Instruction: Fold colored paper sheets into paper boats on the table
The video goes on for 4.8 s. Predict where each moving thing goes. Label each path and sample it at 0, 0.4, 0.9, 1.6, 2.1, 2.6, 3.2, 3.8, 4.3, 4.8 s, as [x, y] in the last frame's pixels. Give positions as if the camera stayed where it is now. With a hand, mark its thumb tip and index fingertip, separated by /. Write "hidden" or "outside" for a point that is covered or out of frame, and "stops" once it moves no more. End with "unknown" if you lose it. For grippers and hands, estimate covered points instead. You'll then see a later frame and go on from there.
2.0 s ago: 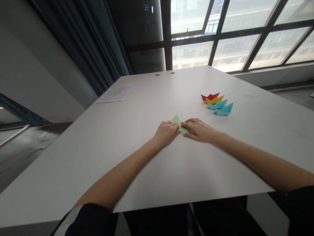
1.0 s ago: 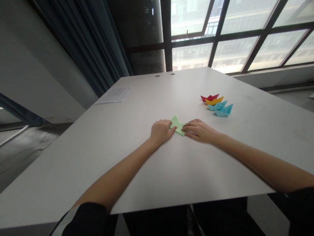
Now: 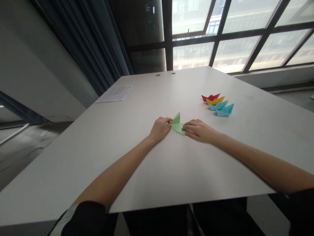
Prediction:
light green paper boat: [178, 125] [180, 129] [182, 129] [182, 129] [180, 126] [181, 122] [181, 125] [183, 126] [186, 126] [183, 127]
left hand: [170, 126]/[172, 122] [172, 129]/[176, 128] [175, 130]/[176, 130] [175, 131]/[175, 131] [174, 127]/[174, 125] [183, 124]/[179, 123] [182, 127]/[180, 121] [180, 128]/[181, 122] [179, 128]/[180, 124] [175, 125]/[179, 122]
right hand: [187, 134]/[182, 131] [187, 134]/[183, 131] [187, 131]/[180, 125] [188, 141]/[183, 138] [186, 139]/[182, 136] [186, 127]/[183, 123] [184, 130]/[182, 120] [187, 127]/[182, 119] [191, 124]/[184, 118] [189, 124]/[184, 120]

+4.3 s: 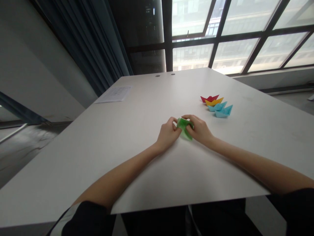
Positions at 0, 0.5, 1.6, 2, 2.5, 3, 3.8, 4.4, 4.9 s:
left hand: [178, 129]/[178, 125] [174, 126]/[178, 123] [177, 133]/[180, 126] [179, 135]/[180, 125] [177, 137]/[178, 129] [176, 133]/[178, 131] [174, 129]/[179, 129] [177, 133]/[181, 132] [174, 132]/[176, 133]
right hand: [189, 126]/[182, 119] [187, 125]/[183, 121] [186, 132]/[182, 132] [186, 133]/[182, 131] [187, 135]/[182, 131] [188, 133]/[184, 132] [188, 127]/[183, 123] [185, 129]/[185, 130] [188, 128]/[185, 127]

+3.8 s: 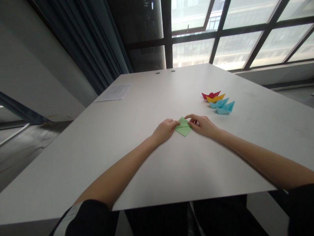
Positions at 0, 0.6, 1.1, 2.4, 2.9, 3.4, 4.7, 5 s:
left hand: [175, 126]/[180, 125] [178, 129]/[182, 129] [175, 129]/[177, 130] [176, 119]/[174, 119] [176, 125]/[177, 124] [174, 124]/[178, 125] [178, 129]/[182, 129] [178, 129]/[183, 131]
right hand: [190, 124]/[185, 119] [186, 125]/[187, 126] [190, 125]/[186, 124] [191, 121]/[188, 120] [191, 124]/[192, 125] [190, 125]/[190, 125] [191, 128]/[187, 129] [192, 128]/[187, 130]

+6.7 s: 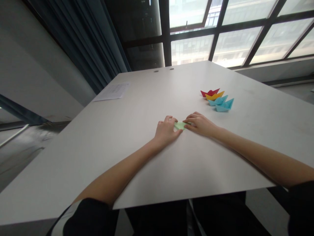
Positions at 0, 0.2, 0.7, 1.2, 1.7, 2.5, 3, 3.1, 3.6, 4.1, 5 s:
left hand: [181, 129]/[178, 123] [180, 129]/[179, 124] [182, 122]/[179, 122] [180, 121]/[176, 121] [178, 124]/[177, 121] [176, 125]/[178, 122] [178, 128]/[181, 127] [179, 131]/[181, 130] [182, 131]/[182, 126] [183, 132]/[179, 124] [182, 121]/[181, 120]
right hand: [186, 126]/[183, 124] [186, 125]/[186, 122] [182, 127]/[183, 123] [183, 126]/[182, 120] [184, 123]/[183, 117] [185, 123]/[184, 121] [188, 130]/[183, 126] [188, 131]/[183, 128] [185, 131]/[182, 127] [185, 131]/[182, 123] [185, 121]/[185, 121]

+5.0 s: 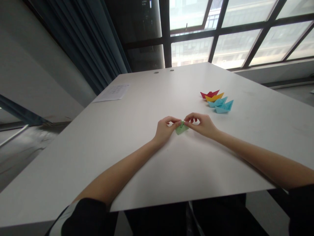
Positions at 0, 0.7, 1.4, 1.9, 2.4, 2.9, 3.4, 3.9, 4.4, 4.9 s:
light green paper boat: [182, 127] [183, 124] [181, 119] [183, 125] [185, 125] [185, 122] [183, 125] [183, 127] [180, 124] [179, 121]
left hand: [182, 122]/[181, 122] [177, 116]/[176, 115] [180, 121]/[179, 117] [185, 125]/[182, 121] [186, 127]/[184, 126] [185, 124]/[182, 125] [183, 123]/[181, 126] [184, 124]/[179, 127] [180, 120]/[176, 125] [177, 119]/[175, 122]
right hand: [185, 123]/[185, 122] [186, 122]/[187, 123] [184, 120]/[185, 120] [184, 121]/[185, 114] [185, 118]/[184, 116] [189, 115]/[188, 114] [185, 117]/[185, 118] [186, 117]/[185, 119] [184, 118]/[182, 120] [182, 123]/[183, 123]

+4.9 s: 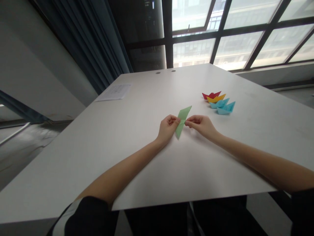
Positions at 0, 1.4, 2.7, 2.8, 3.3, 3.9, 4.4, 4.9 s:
light green paper boat: [182, 121] [188, 129] [209, 114] [219, 112] [240, 115] [244, 111] stops
left hand: [181, 119]/[178, 122] [187, 132]/[185, 127] [188, 139]/[180, 120] [188, 139]/[180, 121] unknown
right hand: [185, 123]/[186, 123] [188, 131]/[186, 125] [214, 113]/[209, 115] [222, 112]/[217, 112] [242, 114]/[238, 116] [242, 109]/[238, 110] [197, 113]/[191, 109] [184, 124]/[179, 111]

